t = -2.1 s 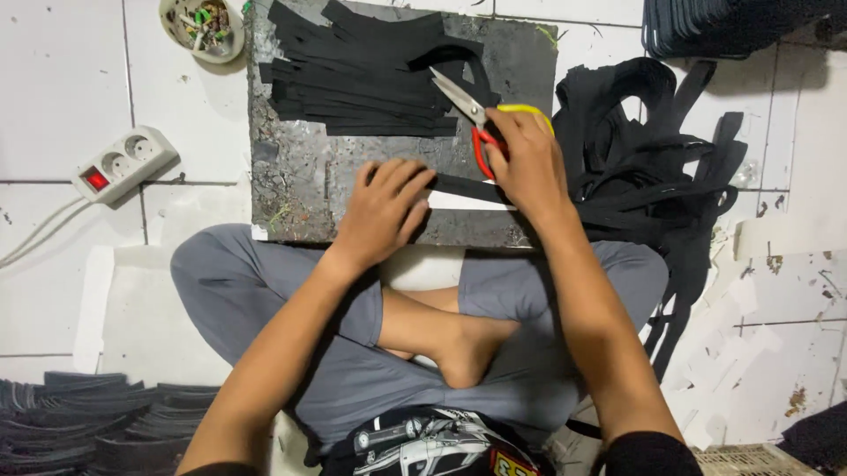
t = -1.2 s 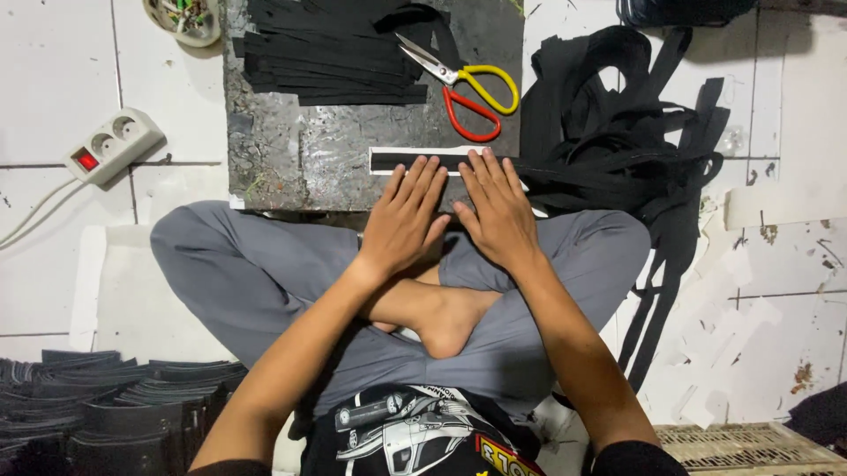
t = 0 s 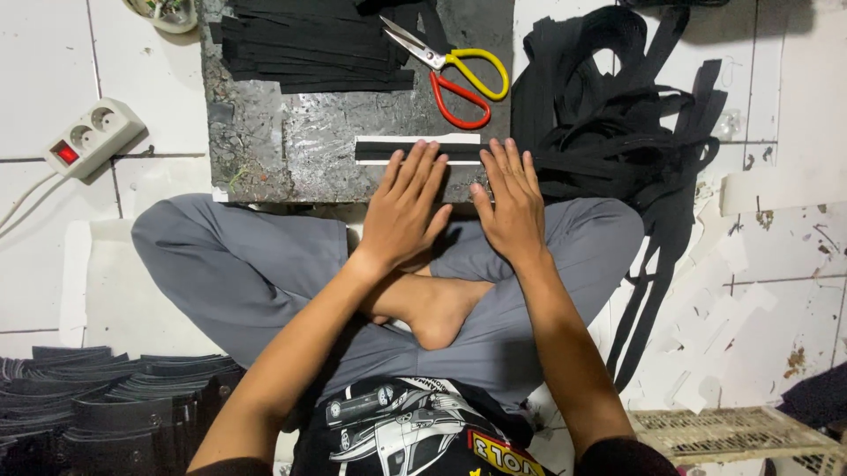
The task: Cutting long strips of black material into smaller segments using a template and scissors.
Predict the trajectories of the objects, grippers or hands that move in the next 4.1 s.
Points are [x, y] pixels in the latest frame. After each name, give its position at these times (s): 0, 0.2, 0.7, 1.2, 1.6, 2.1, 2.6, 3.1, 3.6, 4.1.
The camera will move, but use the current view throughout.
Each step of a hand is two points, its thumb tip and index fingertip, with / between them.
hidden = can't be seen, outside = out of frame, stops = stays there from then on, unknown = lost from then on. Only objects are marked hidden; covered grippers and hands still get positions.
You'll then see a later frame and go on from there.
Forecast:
scissors with red and yellow handles: [446, 66] [446, 66] [446, 66] [440, 63] [455, 100] [468, 170] [503, 201] [489, 229] stops
long black strip: [529, 153] [529, 154] [527, 153] [543, 150] [516, 158] [508, 151] stops
curled black strip segment: [423, 13] [423, 13] [423, 13] [409, 20] [398, 26] [407, 78] stops
left hand: [449, 206]/[440, 153] [465, 202]/[462, 147] stops
right hand: [474, 186]/[484, 151] [473, 186]/[483, 151] [472, 185]/[482, 150] [465, 101]/[461, 67] [482, 140]/[469, 84] [471, 175]/[459, 172] [498, 198]/[486, 199] [477, 227]/[476, 236] [474, 221]/[473, 229] [471, 219]/[472, 225]

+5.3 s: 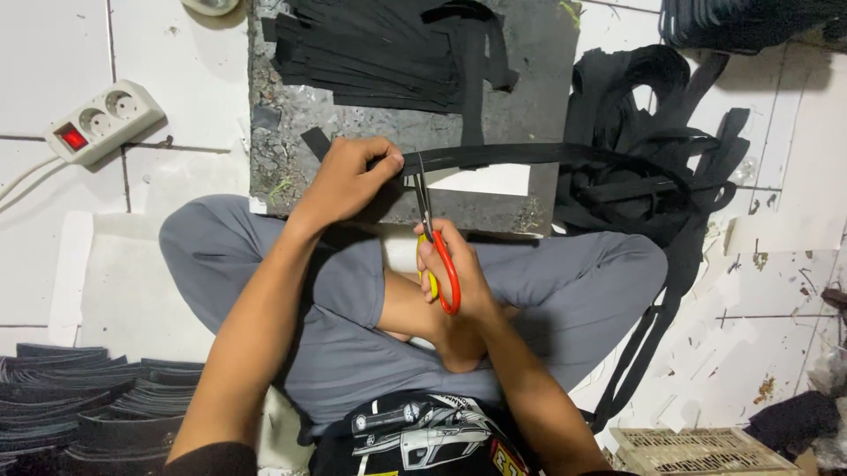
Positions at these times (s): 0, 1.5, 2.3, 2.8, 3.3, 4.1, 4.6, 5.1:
scissors with red and yellow handles: [429, 231] [424, 219] [442, 210] [487, 176] [542, 70] [538, 86] stops
short black strip segment: [322, 145] [322, 150] [316, 132] [365, 51] [370, 57] hidden hidden hidden
left hand: [399, 159]/[395, 161] [404, 170]/[400, 173] [393, 142]/[387, 146] [405, 73]/[402, 36] [428, 138]/[432, 118] [424, 129]/[427, 113] [419, 127]/[422, 113] [414, 125]/[416, 109]
right hand: [422, 244]/[415, 235] [414, 227]/[411, 224] [428, 221]/[433, 211] [475, 194]/[496, 166] [537, 92]/[556, 58] [467, 138]/[472, 130] [465, 112]/[485, 70] [470, 104]/[493, 75]

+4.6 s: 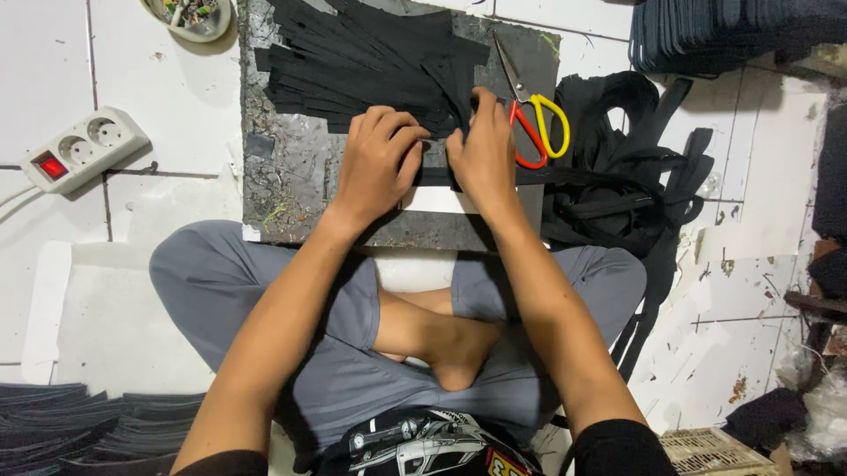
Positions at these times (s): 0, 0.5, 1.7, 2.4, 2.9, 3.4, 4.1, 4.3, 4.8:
long black strip: [532, 176] [532, 176] [532, 176] [532, 176] [532, 176] [532, 176] [571, 211] [575, 214] [578, 216]
curled black strip segment: [453, 95] [463, 91] [375, 80] [382, 90] [403, 106] hidden hidden hidden hidden
left hand: [420, 148]/[422, 136] [414, 146]/[416, 131] [377, 130]/[377, 115] [332, 112]/[342, 68] [386, 133]/[378, 83] [417, 176]/[411, 127] [445, 231]/[445, 198] [441, 230]/[440, 200] [480, 233]/[489, 195]
right hand: [459, 133]/[478, 93] [464, 124]/[485, 97] [404, 76]/[377, 25] [434, 112]/[417, 44] [427, 159]/[441, 115] [464, 228]/[478, 189] [485, 236]/[501, 201] [493, 233]/[511, 200] [494, 232]/[511, 200]

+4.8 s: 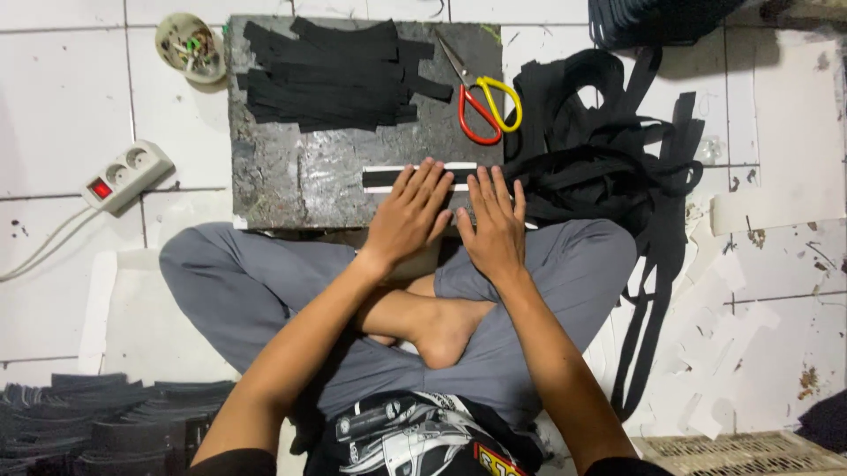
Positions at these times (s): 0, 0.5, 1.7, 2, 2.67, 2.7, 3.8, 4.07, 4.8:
scissors with red and yellow handles: [475, 87] [475, 87] [475, 87] [475, 87] [475, 87] [475, 87] [509, 184] [497, 254] [476, 243]
long black strip: [511, 172] [509, 170] [511, 173] [513, 173] [515, 174] [515, 173] [488, 175] [503, 172] [504, 171]
left hand: [446, 211]/[446, 172] [451, 213]/[447, 172] [450, 209]/[446, 171] [461, 212]/[461, 169] [463, 212]/[464, 172] [463, 212]/[464, 173] [455, 206]/[460, 172] stops
right hand: [461, 209]/[472, 176] [462, 208]/[475, 174] [473, 201]/[479, 174] [471, 202]/[477, 175] [474, 203]/[476, 178] [475, 202]/[477, 178] [495, 206]/[493, 172] [482, 254]/[482, 251] [460, 237]/[463, 250]

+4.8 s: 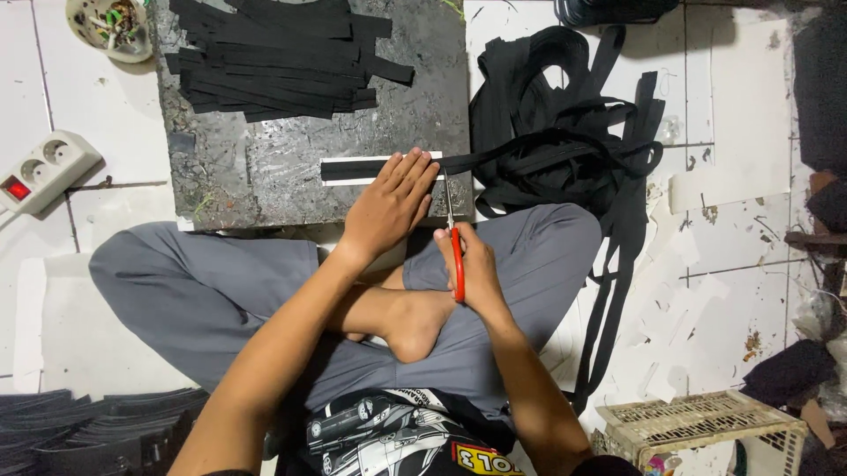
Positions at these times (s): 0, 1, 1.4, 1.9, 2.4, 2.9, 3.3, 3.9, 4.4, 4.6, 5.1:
scissors with red and yellow handles: [454, 235] [360, 230] [355, 220] [351, 217] [349, 218] [362, 219] [386, 126] [407, 107] stops
long black strip: [479, 160] [452, 143] [444, 147] [443, 146] [447, 150] [472, 150] stops
short black strip segment: hidden [315, 167] [313, 172] [311, 172] [314, 175] [299, 169] [256, 132] [379, 187] [387, 173] stops
left hand: [428, 198]/[433, 162] [334, 164]/[331, 171] [330, 170]/[333, 174] [330, 169]/[333, 173] [332, 173]/[335, 178] [316, 161]/[320, 169] [258, 128]/[267, 132] [344, 177]/[334, 177] [358, 196]/[347, 170] [392, 235]/[374, 187] [392, 234]/[380, 188]
right hand: [437, 231]/[441, 243] [354, 236]/[355, 235] [349, 228]/[352, 225] [343, 224]/[350, 225] [342, 224]/[347, 230] [352, 225]/[358, 222] [394, 149]/[396, 119] [426, 175]/[425, 181] [440, 165]/[446, 166] [439, 188]/[441, 175] [413, 219]/[425, 185]

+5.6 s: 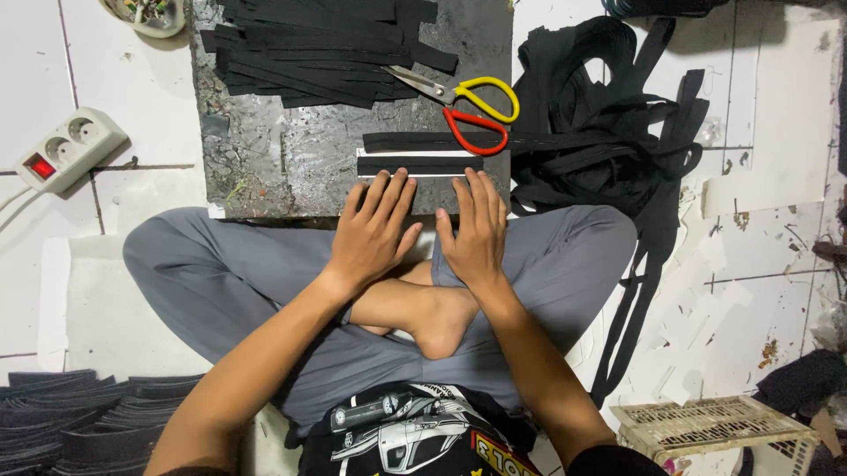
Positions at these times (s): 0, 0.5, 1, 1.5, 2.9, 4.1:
long black strip: [511, 143] [511, 143] [511, 143] [511, 143] [523, 148] [522, 159]
short black strip segment: [420, 165] [416, 179] [382, 177] [327, 54] [322, 42] hidden
left hand: [418, 225]/[410, 180] [400, 209]/[394, 179] [354, 170]/[352, 154] [280, 74]/[266, 36] [380, 180]/[384, 158] [443, 216]/[435, 165]
right hand: [441, 212]/[457, 180] [429, 202]/[437, 179] [396, 189]/[395, 169] [397, 89]/[375, 24] [455, 177]/[453, 141] [468, 199]/[492, 156]

